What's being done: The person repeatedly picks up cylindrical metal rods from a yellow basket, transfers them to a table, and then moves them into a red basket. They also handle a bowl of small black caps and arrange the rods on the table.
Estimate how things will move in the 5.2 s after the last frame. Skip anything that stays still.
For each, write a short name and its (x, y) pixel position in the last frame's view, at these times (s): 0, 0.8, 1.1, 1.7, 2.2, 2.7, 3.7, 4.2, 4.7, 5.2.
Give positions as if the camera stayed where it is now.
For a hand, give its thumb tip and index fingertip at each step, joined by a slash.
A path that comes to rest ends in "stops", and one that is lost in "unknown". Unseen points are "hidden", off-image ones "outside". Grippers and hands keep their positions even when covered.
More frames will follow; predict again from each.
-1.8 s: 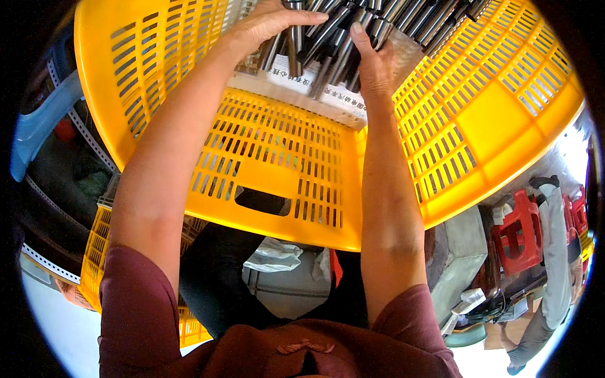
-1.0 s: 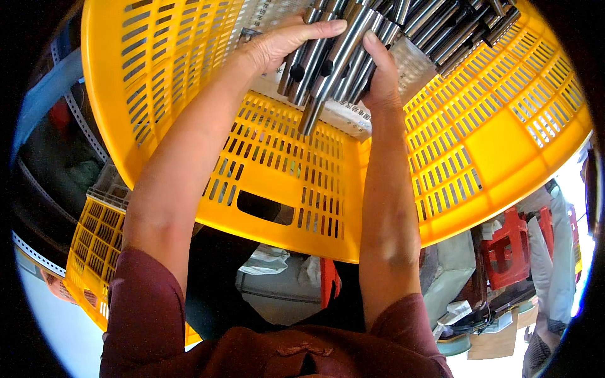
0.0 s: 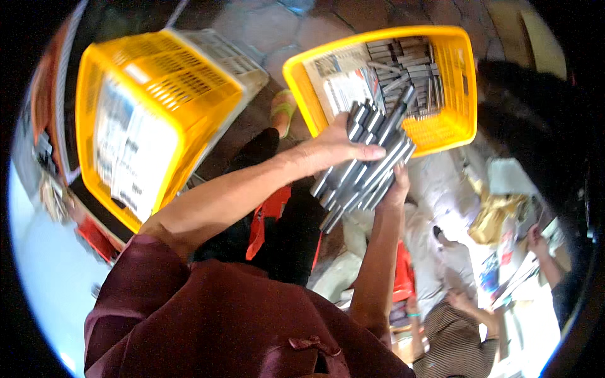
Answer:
bundle of metal tubes: (365, 163) (165, 307) (139, 306) (123, 298) (101, 280) (94, 270) (26, 177) (29, 152) (32, 147) (41, 140)
left hand: (379, 153)/(358, 117) (144, 327)/(151, 283) (123, 324)/(131, 290) (116, 300)/(118, 286) (91, 283)/(92, 269) (79, 277)/(85, 254) unknown
right hand: (399, 160)/(384, 142) (144, 304)/(151, 282) (120, 297)/(126, 285) (108, 295)/(115, 290) (85, 275)/(94, 264) (77, 258)/(86, 249) unknown

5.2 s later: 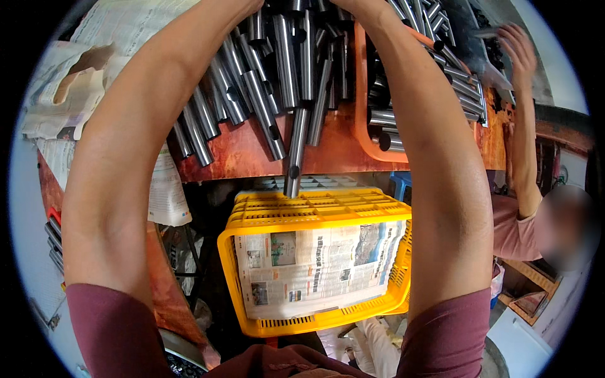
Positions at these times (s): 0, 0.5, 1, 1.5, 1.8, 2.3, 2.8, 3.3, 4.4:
bundle of metal tubes: (298, 28) (284, 91) hidden hidden hidden hidden hidden hidden hidden
single metal tube with side hole: (297, 153) (297, 153) (280, 131) (268, 123) hidden hidden hidden hidden hidden
left hand: outside outside (293, 175)/(296, 172) (329, 178)/(302, 124) (325, 141)/(311, 90) (337, 147)/(316, 99) (300, 186)/(289, 151) (322, 345)/(324, 334) (313, 356)/(310, 350)
right hand: outside (283, 52)/(306, 15) (275, 61)/(292, 27) (274, 47)/(295, 22) (285, 58)/(293, 50) (413, 255)/(429, 225) (417, 302)/(424, 286) (380, 319)/(388, 307) (367, 326)/(372, 315)

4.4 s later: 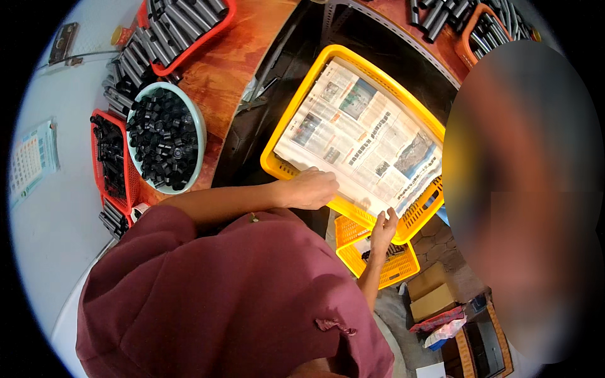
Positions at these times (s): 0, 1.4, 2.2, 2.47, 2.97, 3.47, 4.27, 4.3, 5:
left hand: (329, 197)/(329, 189) (271, 187)/(271, 177) (307, 217)/(305, 209) (344, 246)/(342, 236) (372, 265)/(373, 262) (390, 246)/(393, 243) (397, 245)/(400, 245) (397, 245)/(400, 245) (389, 250)/(390, 246)
right hand: (383, 213)/(390, 207) (313, 246)/(311, 246) (301, 278)/(298, 275) (324, 291)/(320, 288) (364, 279)/(360, 277) (389, 262)/(391, 265) (387, 297)/(389, 299) (386, 295)/(389, 298) (382, 249)/(380, 259)

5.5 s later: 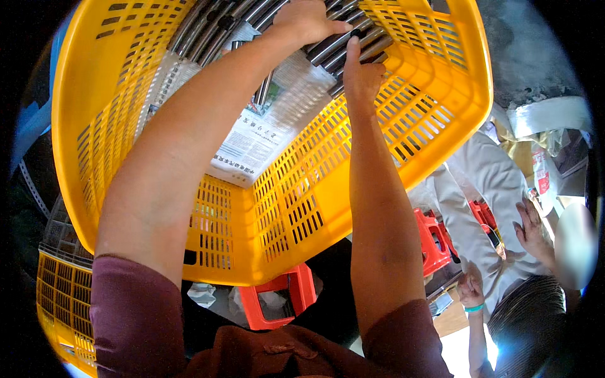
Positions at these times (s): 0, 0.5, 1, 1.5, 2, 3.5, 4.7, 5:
bundle of metal tubes: (348, 43) (339, 44) (342, 46) (339, 43) (335, 44) (321, 49) outside hidden
left hand: (344, 25)/(310, 3) (347, 25)/(308, 4) (367, 27)/(334, 5) (357, 19)/(321, 6) (368, 29)/(345, 18) (346, 28)/(323, 28) unknown
right hand: (351, 39)/(375, 66) (362, 34)/(380, 37) (383, 41)/(357, 30) (381, 36)/(355, 24) (373, 35)/(351, 23) (379, 38)/(337, 26) unknown

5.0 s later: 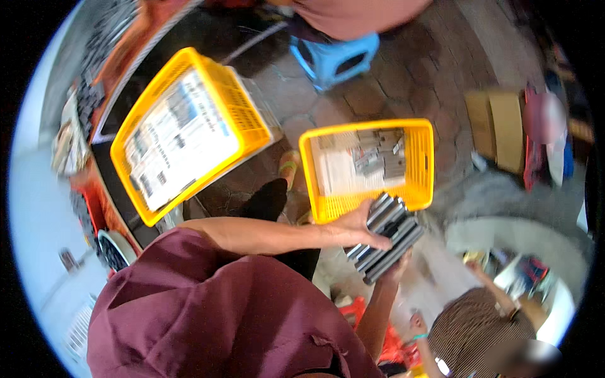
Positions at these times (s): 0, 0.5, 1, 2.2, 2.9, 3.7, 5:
bundle of metal tubes: (386, 238) (349, 264) (236, 264) (129, 217) (98, 225) (101, 242) (106, 262)
left hand: (388, 245)/(379, 201) (319, 312)/(308, 255) (186, 311)/(190, 266) (97, 256)/(115, 228) (73, 255)/(83, 232) (81, 267)/(88, 259) (94, 280)/(94, 273)
right hand: (410, 250)/(399, 225) (369, 276)/(351, 252) (223, 271)/(229, 252) (96, 231)/(115, 213) (77, 230)/(92, 218) (79, 253)/(87, 254) (86, 273)/(94, 273)

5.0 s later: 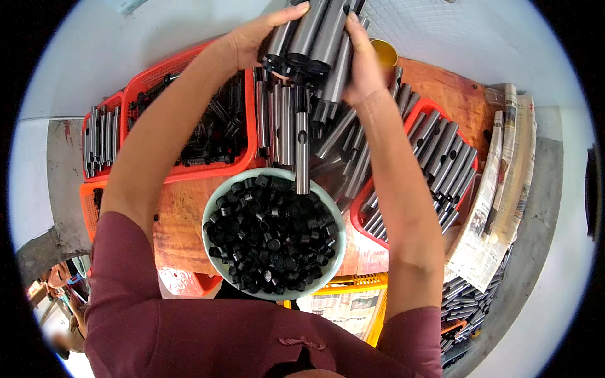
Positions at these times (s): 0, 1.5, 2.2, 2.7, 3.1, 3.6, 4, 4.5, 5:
bundle of metal tubes: (312, 38) (281, 65) (288, 56) (311, 51) stops
left hand: (303, 7)/(321, 23) (317, 33)/(301, 31) (256, 89)/(252, 53) (251, 90)/(249, 54) (333, 91)/(337, 55) (356, 87)/(351, 65) (338, 73)/(338, 47) (310, 103)/(303, 64) (378, 313)/(394, 306)
right hand: (353, 14)/(322, 21) (313, 70)/(330, 62) (309, 85)/(321, 72) (333, 120)/(351, 106) (392, 270)/(410, 252) (347, 344)/(354, 340) (308, 359)/(312, 357) (280, 355)/(282, 353) (234, 337)/(231, 332)

